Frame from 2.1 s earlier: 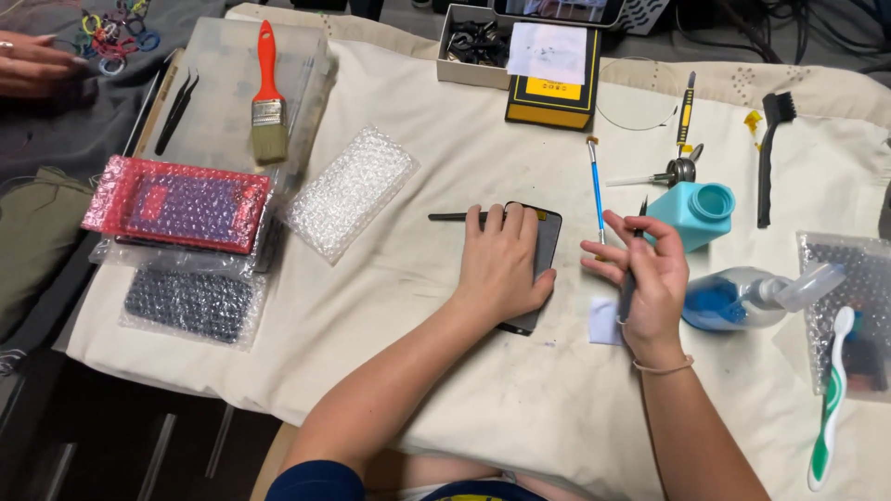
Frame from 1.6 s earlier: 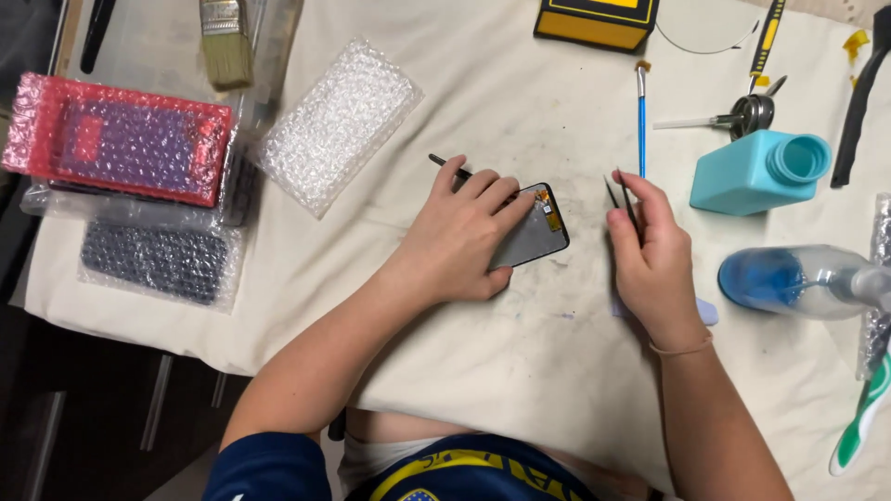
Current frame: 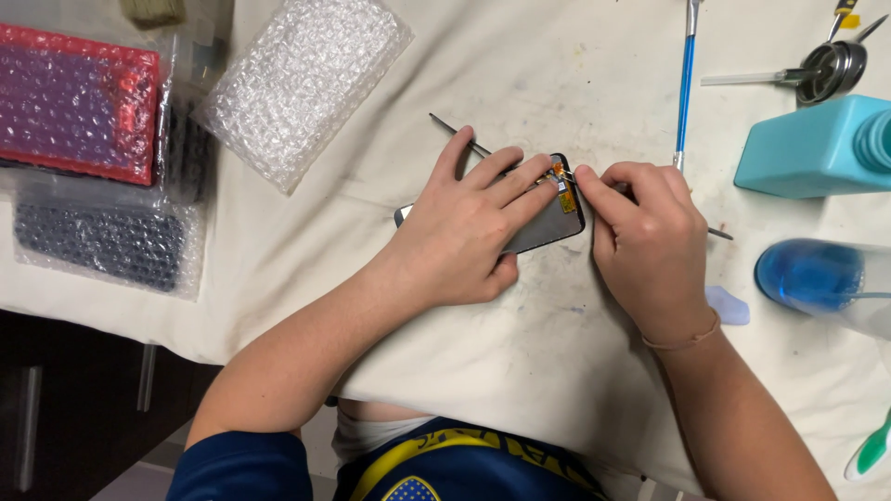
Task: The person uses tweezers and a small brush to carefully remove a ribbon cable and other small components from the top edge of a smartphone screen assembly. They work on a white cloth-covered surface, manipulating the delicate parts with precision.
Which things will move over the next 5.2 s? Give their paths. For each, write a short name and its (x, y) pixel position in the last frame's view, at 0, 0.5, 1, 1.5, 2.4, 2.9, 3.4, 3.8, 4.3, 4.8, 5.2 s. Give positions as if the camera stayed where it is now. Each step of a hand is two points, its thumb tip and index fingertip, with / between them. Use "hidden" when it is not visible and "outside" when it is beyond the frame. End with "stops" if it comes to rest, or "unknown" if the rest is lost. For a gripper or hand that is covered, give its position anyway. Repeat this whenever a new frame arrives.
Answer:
smartphone screen assembly: (490, 216) (491, 215) (491, 217) (492, 216) (491, 216) (492, 215) (493, 216) (493, 215) (494, 214) (476, 192) (477, 192)
gray metal tweezers: (487, 153) (487, 154) (489, 154) (488, 155) (488, 154) (488, 154) (488, 154) (488, 154) (487, 154) (488, 123) (492, 126)
left hand: (510, 255)/(551, 186) (512, 256)/(552, 185) (510, 257)/(551, 187) (513, 254)/(553, 184) (512, 253)/(552, 185) (511, 254)/(554, 184) (511, 253)/(553, 185) (512, 253)/(554, 185) (514, 256)/(555, 185) (483, 239)/(542, 186) (484, 248)/(546, 216)
right hand: (604, 182)/(577, 172) (604, 181)/(578, 174) (607, 184)/(580, 171) (607, 184)/(577, 176) (603, 187)/(581, 175) (610, 186)/(579, 176) (609, 186)/(581, 176) (605, 183)/(577, 174) (614, 185)/(584, 178) (628, 192)/(631, 157) (605, 195)/(579, 187)

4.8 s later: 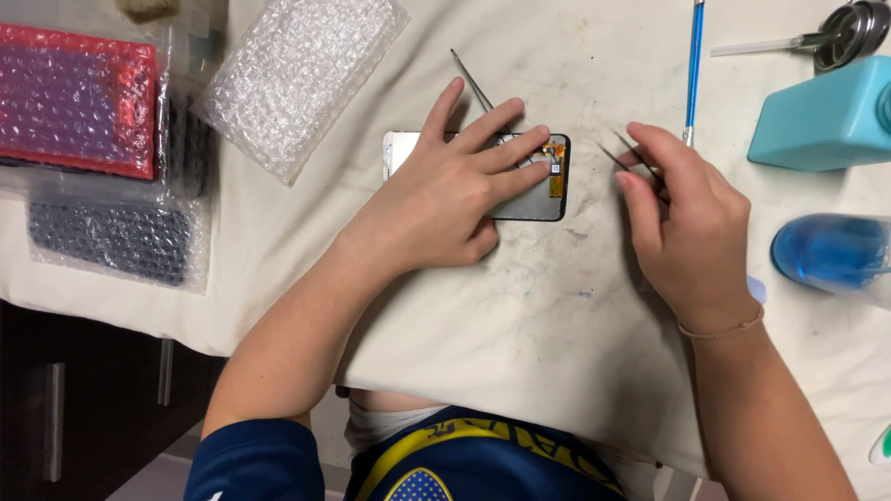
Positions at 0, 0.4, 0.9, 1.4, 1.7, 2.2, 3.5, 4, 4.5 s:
black pointed tweezers: (665, 186) (657, 185) (654, 180) (645, 180) (651, 196) (649, 196) (652, 186) (653, 193) (655, 211)
left hand: (484, 223)/(544, 166) (486, 232)/(548, 198) (486, 239)/(550, 199) (488, 236)/(551, 198) (486, 237)/(549, 201) (485, 238)/(547, 202) (483, 240)/(550, 203) (510, 216)/(525, 200) (511, 236)/(552, 181)
right hand: (633, 168)/(634, 132) (609, 173)/(582, 166) (609, 171)/(581, 169) (592, 175)/(564, 176) (605, 182)/(584, 175) (593, 182)/(578, 179) (600, 179)/(582, 181) (601, 192)/(585, 191) (603, 211)/(582, 209)

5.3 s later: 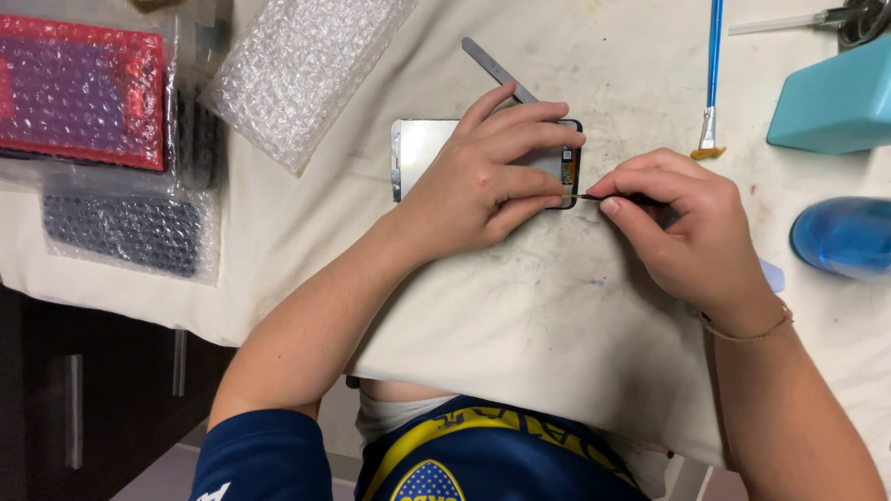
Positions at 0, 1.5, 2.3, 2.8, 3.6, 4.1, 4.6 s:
black pointed tweezers: (661, 209) (761, 197) (704, 184) (687, 183) (676, 184) stops
left hand: (565, 195)/(564, 197) (504, 254)/(562, 185) (511, 257)/(560, 190) (504, 249)/(560, 191) (511, 242)/(558, 188) (495, 240)/(561, 187) (486, 241)/(558, 187)
right hand: (608, 198)/(594, 192) (697, 155)/(651, 166) (612, 173)/(619, 163) (593, 185)/(610, 159) (589, 172)/(606, 162) (587, 167)/(602, 164) (585, 167)/(597, 166)

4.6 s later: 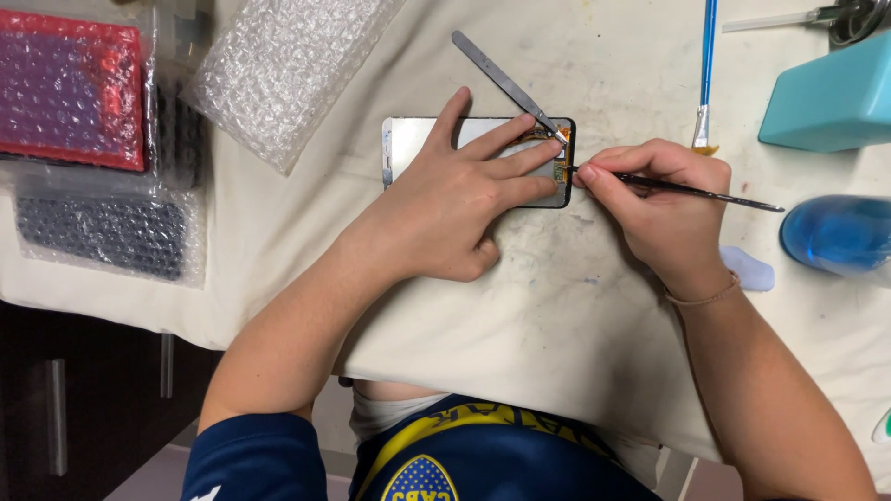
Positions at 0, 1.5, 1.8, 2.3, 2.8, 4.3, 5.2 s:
black pointed tweezers: (674, 188) (677, 187) (675, 190) (678, 189) (677, 188) (685, 188) (716, 187)
right hand: (582, 166)/(595, 165) (587, 167)/(598, 172) (584, 172)/(596, 174) (586, 169)/(598, 174) (584, 172)/(598, 174) (590, 170)/(606, 180) (607, 178)/(633, 191)

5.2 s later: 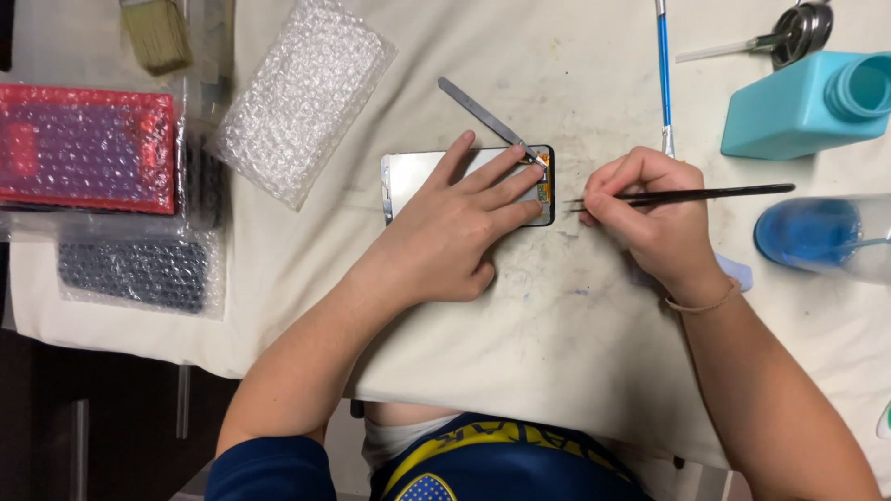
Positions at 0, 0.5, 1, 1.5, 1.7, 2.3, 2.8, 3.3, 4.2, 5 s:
black pointed tweezers: (679, 196) (605, 164) stops
small blue double-ended brush: (664, 70) (664, 70) (637, 80) (632, 89) (631, 95) (647, 83) (645, 61) (713, 144) (660, 225) (660, 212)
right hand: (586, 195)/(609, 205) (672, 148)/(710, 122) (666, 158)/(673, 129) (630, 171)/(625, 138) (615, 177)/(606, 157) (620, 179)/(615, 139) (645, 162)/(652, 130) (603, 196)/(591, 190) (587, 209)/(581, 209) (598, 186)/(587, 185)

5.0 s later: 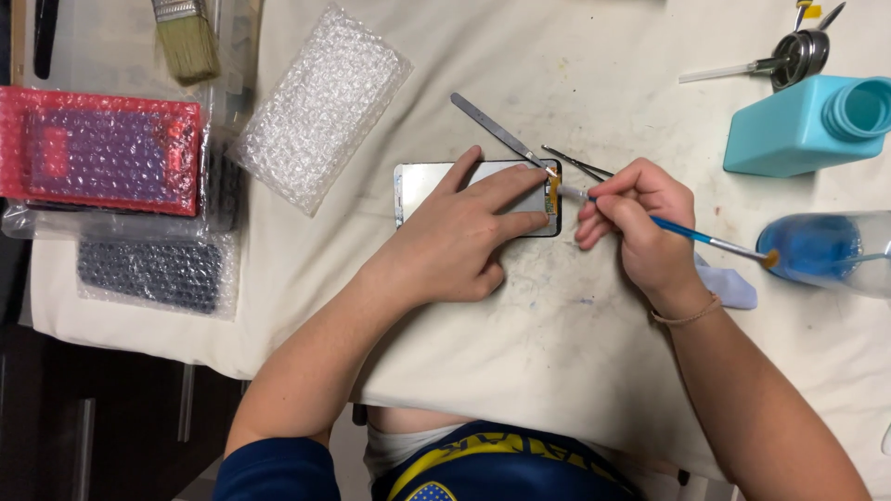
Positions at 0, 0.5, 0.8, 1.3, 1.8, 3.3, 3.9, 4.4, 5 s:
right hand: (603, 199)/(592, 198) (601, 200)/(591, 201) (598, 195)/(590, 194) (603, 212)/(598, 214) (601, 214)/(595, 218) (603, 210)/(596, 214) (601, 212)/(594, 218) (608, 217)/(602, 221) (600, 202)/(595, 206)

